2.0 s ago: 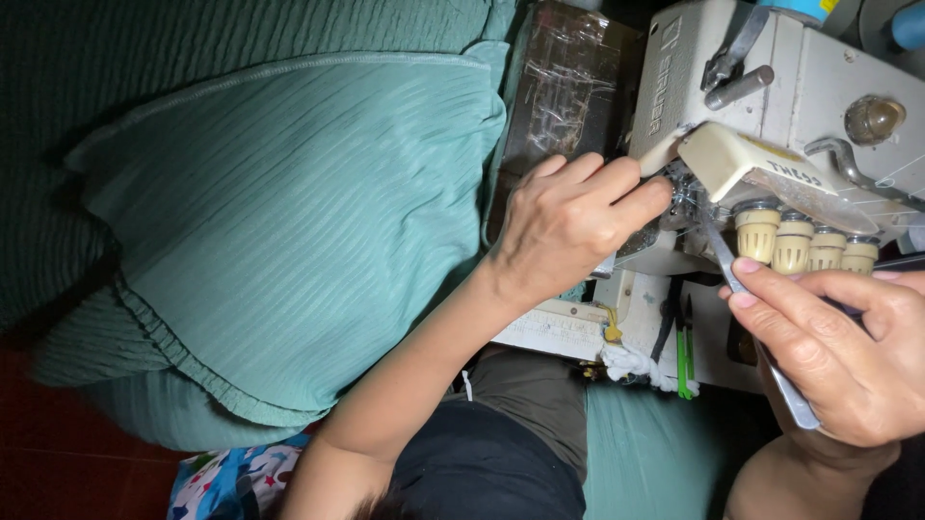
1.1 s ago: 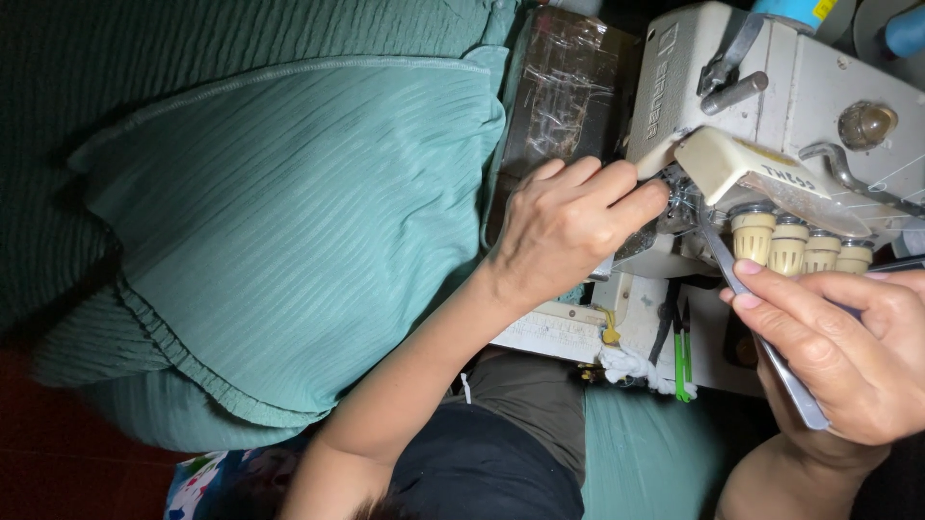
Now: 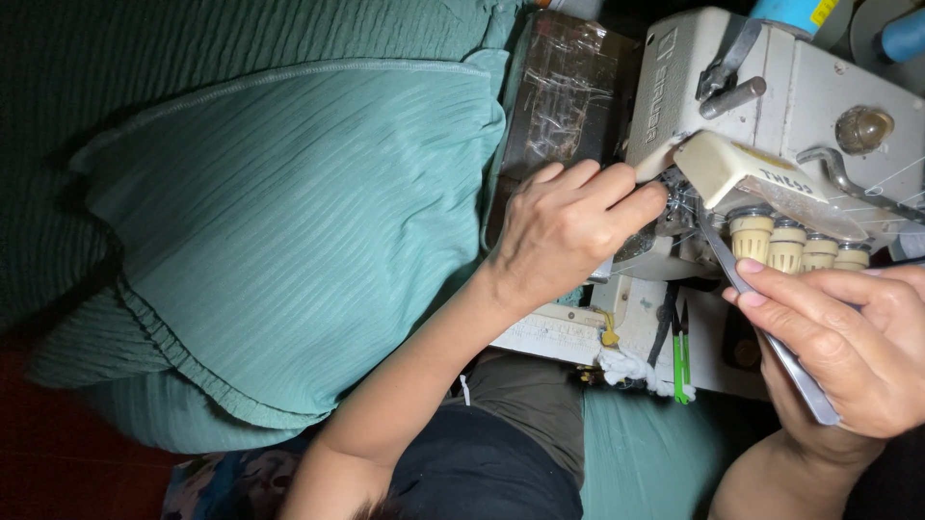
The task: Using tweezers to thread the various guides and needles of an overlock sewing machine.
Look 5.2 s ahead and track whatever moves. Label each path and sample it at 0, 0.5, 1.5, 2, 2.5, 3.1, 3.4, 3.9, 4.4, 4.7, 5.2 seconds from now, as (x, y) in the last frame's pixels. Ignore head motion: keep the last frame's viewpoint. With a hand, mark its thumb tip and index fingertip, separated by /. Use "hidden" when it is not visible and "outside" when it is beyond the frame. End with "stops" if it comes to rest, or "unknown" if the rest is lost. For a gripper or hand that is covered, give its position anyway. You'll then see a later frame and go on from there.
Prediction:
metal tweezers: (763, 321) (765, 324) (784, 320) (771, 313) (777, 310) (793, 316) (778, 308) (789, 312) (775, 304) (780, 306) (745, 291)
left hand: (643, 181)/(646, 198) (641, 182)/(646, 202) (642, 184)/(648, 198) (644, 182)/(651, 196) (646, 185)/(649, 196) (645, 183)/(648, 196) (642, 182)/(646, 200) (642, 183)/(647, 200) (642, 185)/(647, 202) (644, 184)/(648, 202) (686, 219)/(676, 203)
right hand: (754, 291)/(749, 299) (755, 302)/(744, 304) (750, 284)/(760, 296) (742, 282)/(750, 288) (743, 276)/(758, 290) (753, 278)/(770, 290) (737, 277)/(756, 291) (751, 274)/(768, 288) (735, 274)/(753, 291) (739, 268)/(763, 291) unknown

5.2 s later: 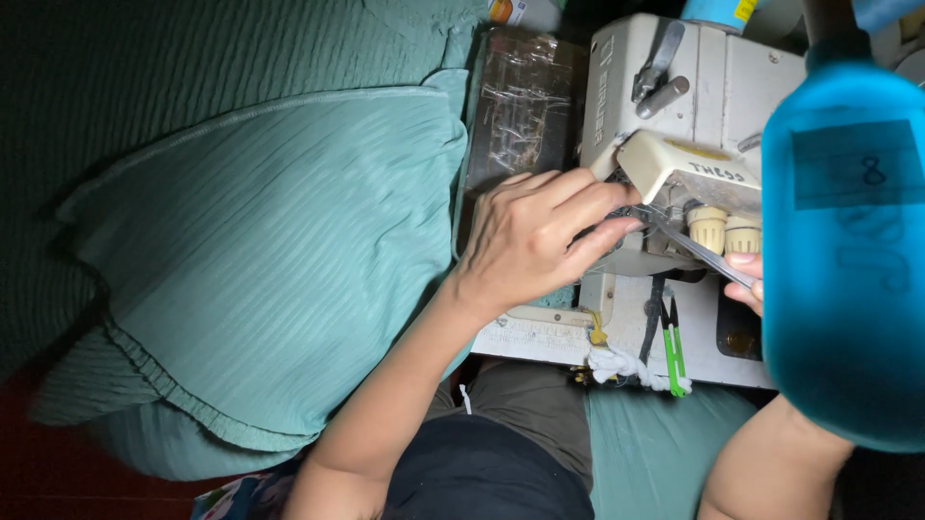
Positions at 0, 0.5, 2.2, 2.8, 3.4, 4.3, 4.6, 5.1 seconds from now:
metal tweezers: (726, 280) (724, 276) (745, 285) (753, 300) (738, 294) (757, 291) (754, 290) (747, 288)
left hand: (635, 217)/(625, 202) (630, 204)/(617, 210) (604, 188)/(608, 192) (590, 188)/(597, 206) stops

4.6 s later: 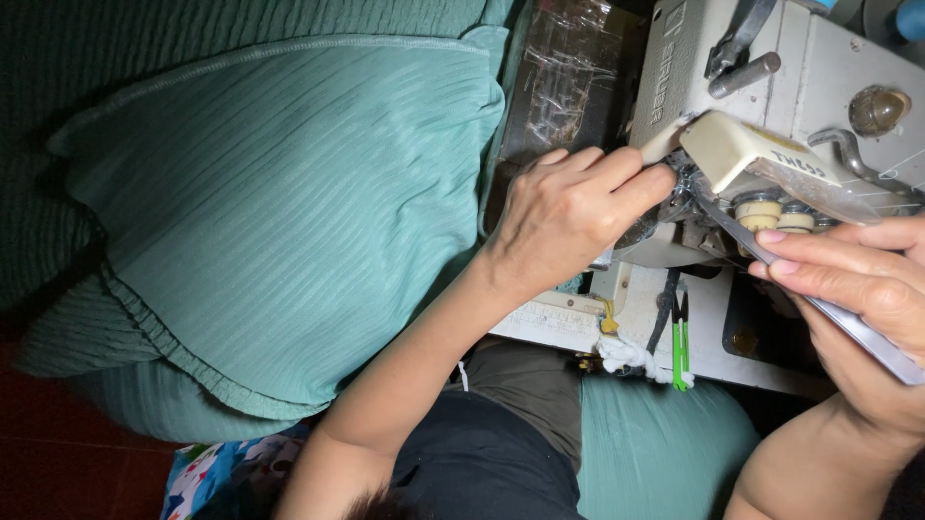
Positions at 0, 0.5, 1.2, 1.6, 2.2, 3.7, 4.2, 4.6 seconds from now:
metal tweezers: (807, 290) (799, 287) (807, 289) (797, 285) (817, 286) (816, 262) stops
right hand: (765, 267)/(782, 267) (752, 270)/(772, 268) (758, 266)/(780, 265) (747, 266)/(766, 262) (767, 257)/(795, 269) (761, 230)/(804, 250) (739, 228)/(782, 249) (750, 212)/(781, 245)

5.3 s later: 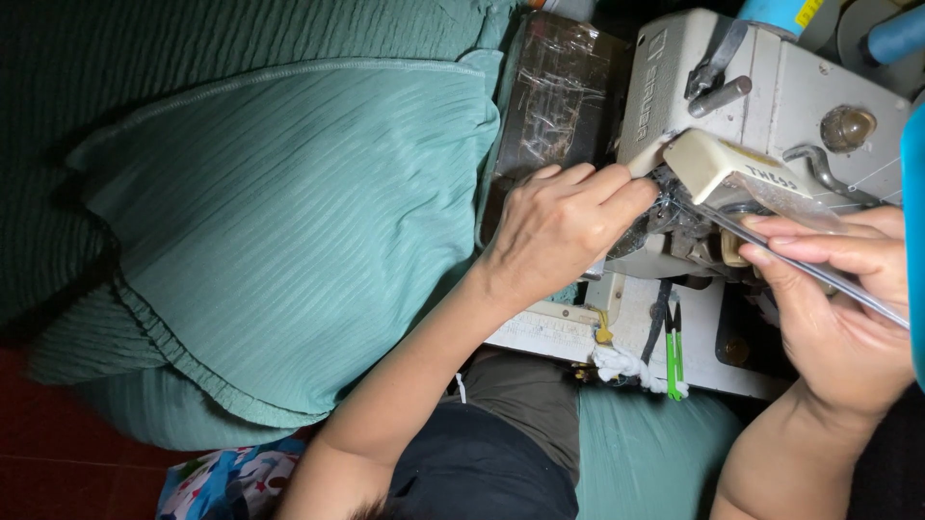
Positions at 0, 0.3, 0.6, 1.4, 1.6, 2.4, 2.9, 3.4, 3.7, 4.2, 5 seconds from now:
metal tweezers: (814, 269) (827, 262) (816, 262) (779, 299) (747, 305) (733, 304) (731, 301) (763, 296) (776, 276) (767, 273) (906, 404)
left hand: (638, 190)/(637, 198) (640, 193)/(638, 195) (642, 191)/(636, 198) (637, 188)/(633, 200) (633, 186)/(634, 201) (631, 186)/(631, 204) (628, 185)/(629, 204) (627, 186)/(630, 202) (631, 188)/(631, 201) (631, 187)/(631, 202) (510, 154)/(521, 156)
right hand: (750, 230)/(785, 251) (775, 234)/(814, 253) (771, 237)/(813, 252) (736, 266)/(750, 270) (747, 279)/(727, 281) (750, 272)/(717, 277) (741, 258)/(711, 276) (721, 270)/(740, 273) (722, 232)/(759, 262) (715, 229)/(748, 257) (834, 344)/(895, 369)

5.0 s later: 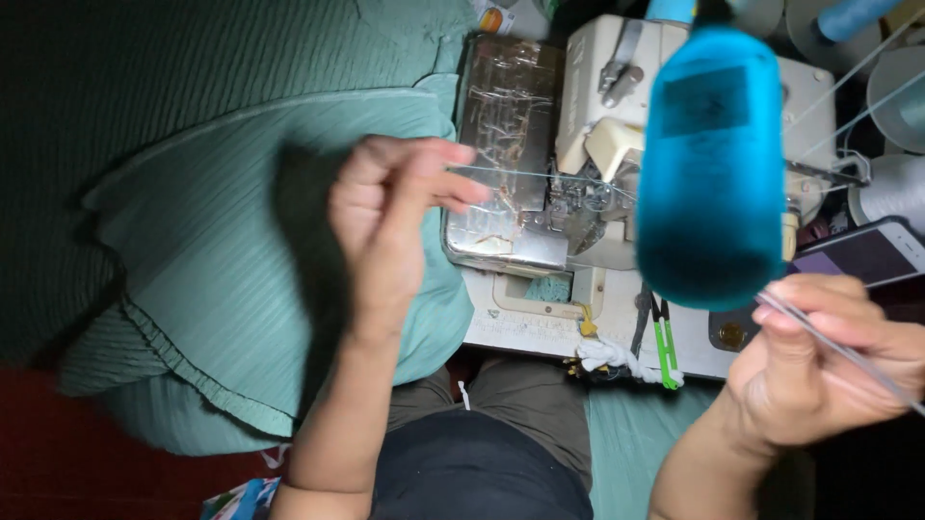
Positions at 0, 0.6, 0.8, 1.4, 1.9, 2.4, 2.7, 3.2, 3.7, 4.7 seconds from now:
metal tweezers: (841, 351) (711, 316) (718, 313) (717, 302) (715, 315) (703, 307) (680, 305) (696, 335) (703, 347) (657, 329)
light blue thread: (513, 172) (499, 164) (501, 172) (525, 193) (526, 188) (518, 192) (503, 187) (452, 196) (560, 224) (590, 302)
left hand: (430, 153)/(440, 154) (369, 145)/(383, 144) (377, 148)/(390, 146) (418, 170)/(430, 167) (427, 178)/(438, 176) (405, 179)/(417, 175) (379, 178)/(391, 175) (281, 178)/(292, 175) (522, 275)/(537, 259) (581, 296)/(582, 293)
right hand: (770, 301)/(829, 319) (670, 266)/(694, 284) (667, 268)/(693, 284) (671, 263)/(696, 286) (663, 274)/(690, 310) (677, 274)/(698, 298) (642, 269)/(667, 298) (669, 307)/(695, 319) (692, 339)/(719, 347) (615, 303)/(612, 301)

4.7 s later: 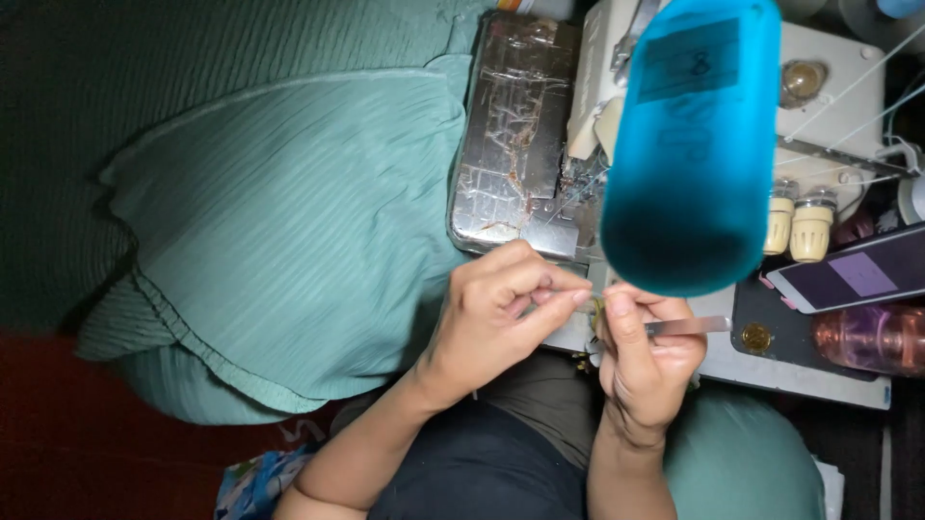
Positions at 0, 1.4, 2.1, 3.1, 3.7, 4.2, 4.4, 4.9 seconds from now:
metal tweezers: (665, 328) (695, 369) (686, 371) (682, 376) (689, 367) (704, 300) (694, 305) (615, 274)
left hand: (581, 289)/(581, 285) (587, 193)/(565, 173) (580, 181)/(567, 178) (575, 168)/(571, 190) (578, 168)/(570, 187) (579, 166)/(573, 184) stops
right hand: (621, 299)/(618, 296) (697, 339)/(645, 333) (688, 340)/(635, 341) (733, 365)/(642, 347) (733, 365)/(671, 345) (672, 266)/(704, 270) (671, 275)/(684, 270) (604, 259)/(608, 253)

